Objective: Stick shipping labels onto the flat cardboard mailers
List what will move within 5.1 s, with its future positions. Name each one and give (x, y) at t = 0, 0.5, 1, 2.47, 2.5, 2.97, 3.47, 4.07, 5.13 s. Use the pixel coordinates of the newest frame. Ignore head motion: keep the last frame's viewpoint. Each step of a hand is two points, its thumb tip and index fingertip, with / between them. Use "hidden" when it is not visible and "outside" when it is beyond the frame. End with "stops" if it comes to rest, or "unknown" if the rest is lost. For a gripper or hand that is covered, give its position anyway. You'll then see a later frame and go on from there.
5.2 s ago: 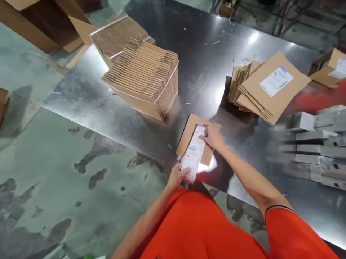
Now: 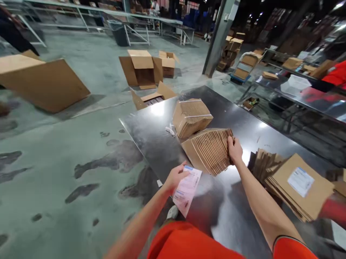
stack of shipping labels: (187, 189) (217, 227) (222, 250) (226, 257) (227, 257) (234, 257) outside (200, 234) outside
bundle of flat cardboard mailers: (210, 150) (229, 182) (228, 194) (227, 198) (227, 198) (229, 194) (228, 193) (237, 200) (225, 196)
white plastic strap: hidden (226, 159) (231, 171) (218, 160) (218, 158) (225, 161) (234, 160) stops
white plastic strap: hidden (241, 199) (226, 213) (223, 216) (223, 216) (225, 218) (222, 221) (199, 219) (179, 194)
left hand: (192, 174)/(190, 175) (215, 217)/(210, 220) (227, 239)/(225, 238) (220, 241)/(226, 250) (220, 241)/(226, 250) (233, 242)/(230, 248) (233, 240)/(233, 246) (200, 225)/(195, 231) (237, 248)/(229, 256)
right hand: (228, 136)/(228, 141) (262, 206)/(248, 199) unknown

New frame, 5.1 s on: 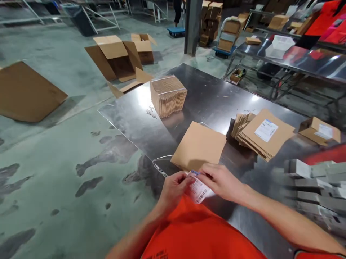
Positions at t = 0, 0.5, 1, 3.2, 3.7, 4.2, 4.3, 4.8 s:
stack of shipping labels: (198, 189) (186, 178) (181, 191) (210, 160) (210, 162) (210, 165) (202, 180) (194, 191)
flat cardboard mailer: (199, 147) (199, 147) (199, 147) (269, 121) (264, 116) stops
white shipping label: hidden (200, 145) (201, 147) (267, 118) (262, 113) stops
left hand: (193, 178)/(188, 186) (185, 181)/(181, 183) (172, 193)/(170, 198) (211, 164)/(202, 168) unknown
right hand: (196, 179)/(199, 184) (201, 142)/(205, 134) (202, 141)/(205, 129) (254, 136)/(251, 139) (263, 104)/(263, 104) (218, 142)/(211, 138) (207, 160)/(208, 161) (201, 178)/(202, 184)

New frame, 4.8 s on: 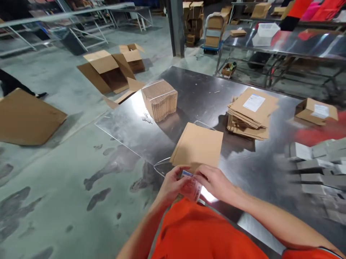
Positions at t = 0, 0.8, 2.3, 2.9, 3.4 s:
stack of shipping labels: (190, 187) (185, 184) (197, 190) (181, 188) (175, 173)
white shipping label: hidden (198, 148) (255, 167) stops
left hand: (193, 178)/(190, 169) (182, 191)/(180, 194) (197, 188)/(192, 171) (176, 189)/(176, 193) (179, 168)/(180, 170)
right hand: (195, 174)/(198, 180) (201, 144)/(204, 133) (200, 176)/(203, 181) (198, 144)/(201, 130) (184, 164)/(180, 152)

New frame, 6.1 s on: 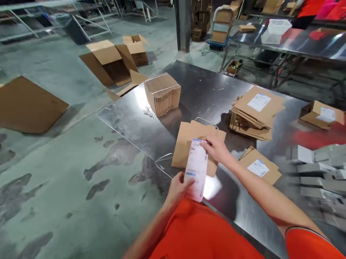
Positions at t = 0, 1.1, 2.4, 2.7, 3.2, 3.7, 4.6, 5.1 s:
stack of shipping labels: (194, 184) (196, 165) (193, 182) (193, 169) (181, 174) (187, 171) (205, 172) (195, 171)
flat cardboard mailer: (201, 147) hidden (259, 173) (259, 173) (259, 173) (259, 173) hidden hidden
flat cardboard mailer: hidden hidden (196, 143) (196, 143) (196, 143) (201, 144) (258, 170) (258, 170)
white shipping label: (198, 155) hidden (257, 173) (257, 173) (257, 173) (257, 173) hidden hidden
white shipping label: hidden hidden hidden hidden (196, 140) (201, 141) (256, 168) (256, 168)
left hand: (194, 177)/(188, 179) (189, 166)/(191, 163) (193, 180)/(190, 166) (192, 168)/(186, 174) (177, 179)/(179, 183) (183, 166)/(188, 166) (201, 180)/(199, 181) (194, 165)/(188, 171)

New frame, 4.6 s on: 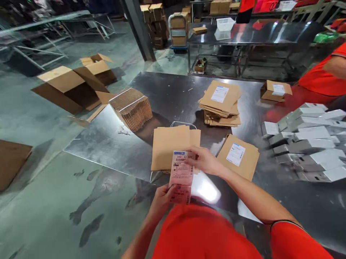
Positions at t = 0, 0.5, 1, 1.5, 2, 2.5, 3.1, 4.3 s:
stack of shipping labels: (182, 176) (174, 178) (162, 188) (172, 174) (176, 177) (182, 180) (180, 184) (175, 171)
flat cardboard mailer: (172, 147) (172, 147) (172, 147) (175, 147) (219, 152) (244, 159) stops
flat cardboard mailer: hidden hidden hidden hidden (174, 150) (174, 150) (174, 150) (182, 148)
white shipping label: hidden hidden (174, 146) (177, 144) (219, 150) (244, 157) stops
left hand: (178, 186)/(180, 186) (172, 172)/(169, 180) (158, 189)/(162, 188) (164, 176)/(170, 171) unknown
right hand: (188, 159)/(187, 152) (174, 156)/(175, 159) (172, 141)/(170, 133) (176, 147)/(176, 137) (230, 145)/(239, 139) (187, 161)/(187, 159) (176, 148)/(176, 145) (193, 142)/(196, 136)

